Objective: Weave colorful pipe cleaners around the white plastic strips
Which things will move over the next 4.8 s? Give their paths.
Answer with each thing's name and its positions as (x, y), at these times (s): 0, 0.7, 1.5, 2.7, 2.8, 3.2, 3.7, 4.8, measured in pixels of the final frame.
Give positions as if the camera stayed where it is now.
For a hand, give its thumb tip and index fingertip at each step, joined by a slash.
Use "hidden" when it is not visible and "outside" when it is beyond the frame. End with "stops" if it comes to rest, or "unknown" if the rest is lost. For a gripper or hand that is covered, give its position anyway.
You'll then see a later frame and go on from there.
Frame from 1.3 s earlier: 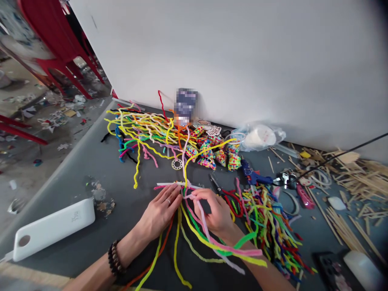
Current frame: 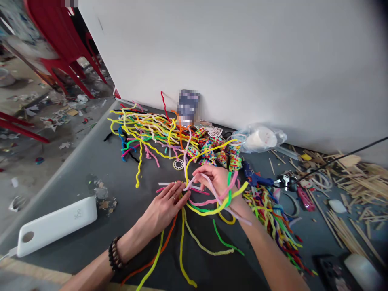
left hand: (175, 204)/(191, 192) (175, 205)/(190, 193) (175, 204)/(187, 195) (171, 202)/(185, 194) (169, 201)/(182, 194) (168, 199)/(182, 195) (168, 197)/(181, 195) (171, 199)/(181, 192)
right hand: (194, 176)/(193, 174) (201, 154)/(199, 156) (188, 192)/(183, 192) (186, 184)/(185, 186) (184, 190)/(182, 190) (185, 218)/(182, 214) (185, 217)/(181, 210) (181, 190)/(176, 189)

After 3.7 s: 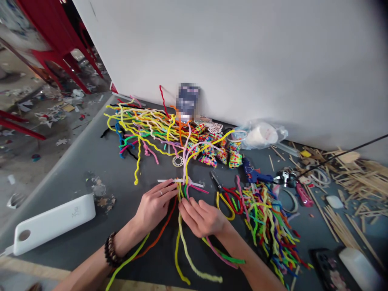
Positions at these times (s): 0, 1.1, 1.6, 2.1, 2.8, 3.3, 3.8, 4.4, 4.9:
left hand: (167, 194)/(180, 192) (170, 196)/(181, 189) (170, 196)/(182, 189) (166, 189)/(174, 183) (167, 188)/(174, 186) (170, 192)/(179, 188) (171, 192)/(178, 191) (173, 195)/(182, 187) (179, 217)/(185, 201)
right hand: (184, 214)/(180, 207) (180, 187)/(175, 186) (180, 180)/(180, 183) (177, 202)/(176, 205) (181, 185)/(181, 185) (180, 174)/(181, 176) (176, 182)/(176, 183) (190, 196)/(187, 189) (193, 232)/(191, 212)

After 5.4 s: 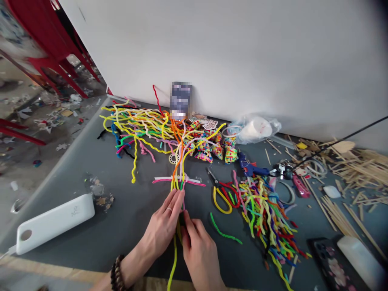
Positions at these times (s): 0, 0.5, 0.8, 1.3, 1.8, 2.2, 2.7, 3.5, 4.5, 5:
short green pipe cleaner: (223, 234) (218, 230) (219, 228) (202, 220) (188, 217) (181, 188) (177, 181) (180, 183) stops
left hand: (175, 211)/(185, 194) (170, 215)/(188, 204) (178, 218)/(187, 217) (177, 223)/(190, 213) (170, 209)/(179, 213) (157, 190)/(174, 189) (169, 190)/(175, 184) (168, 192)/(179, 183) (168, 194)/(184, 187) (173, 198)/(184, 187)
right hand: (187, 229)/(183, 212) (211, 230)/(212, 221) (224, 234)/(222, 235) (200, 220)/(197, 222) (196, 214)/(192, 218) (190, 188)/(187, 188) (189, 190)/(184, 188) (193, 193)/(184, 185) (172, 231)/(169, 214) (178, 220)/(175, 222)

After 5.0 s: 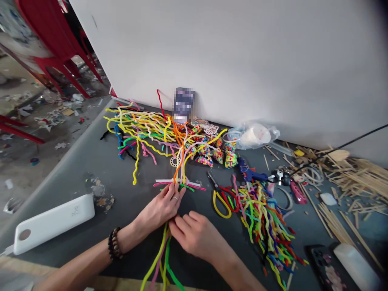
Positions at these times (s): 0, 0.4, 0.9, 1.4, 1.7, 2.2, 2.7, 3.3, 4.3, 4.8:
right hand: (178, 223)/(175, 224) (187, 175)/(184, 174) (186, 174)/(186, 172) (193, 168)/(199, 162) (215, 168)/(228, 148) (274, 169)/(278, 152) (189, 180)/(190, 185) (190, 188)/(187, 189) (192, 186)/(189, 181) (188, 185)/(188, 189)

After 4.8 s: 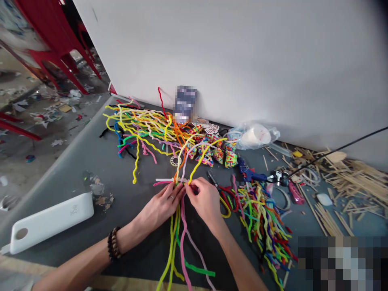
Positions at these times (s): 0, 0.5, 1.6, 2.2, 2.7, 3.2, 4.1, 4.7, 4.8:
left hand: (172, 200)/(183, 189) (170, 198)/(182, 189) (173, 201)/(182, 189) (174, 204)/(184, 191) (176, 205)/(185, 193) (175, 202)/(184, 190) (171, 203)/(179, 195) (164, 197)/(177, 197) (165, 197)/(177, 195)
right hand: (188, 184)/(189, 189) (186, 189)/(184, 193) (187, 202)/(185, 193) (186, 209)/(181, 200) (188, 189)/(185, 189) (185, 182)/(185, 186) (184, 192)/(177, 193) (179, 194)/(176, 193) (180, 194)/(177, 193)

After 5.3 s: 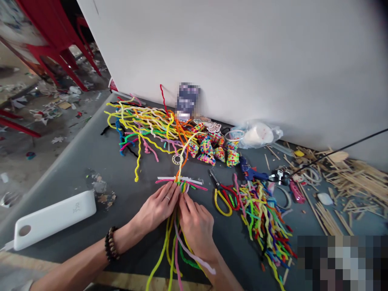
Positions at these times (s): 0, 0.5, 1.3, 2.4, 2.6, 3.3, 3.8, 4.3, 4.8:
left hand: (170, 200)/(179, 189) (170, 201)/(180, 188) (173, 203)/(187, 189) (173, 202)/(181, 190) (173, 202)/(180, 189) (162, 200)/(177, 194) (165, 201)/(179, 189) (168, 204)/(177, 188) (168, 203)/(176, 188)
right hand: (185, 207)/(179, 196) (183, 207)/(179, 196) (185, 204)/(182, 206) (181, 181)/(181, 187) (180, 188)/(178, 193) (184, 191)/(176, 191) (182, 194)/(178, 195) (177, 171)/(179, 172) (178, 182)/(177, 184)

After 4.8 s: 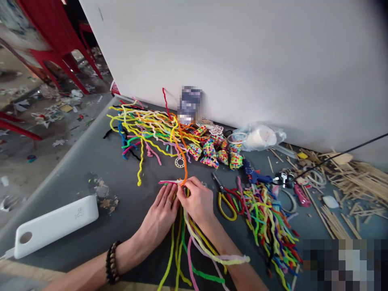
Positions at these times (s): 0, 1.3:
right hand: (181, 187)/(180, 189) (184, 198)/(177, 195)

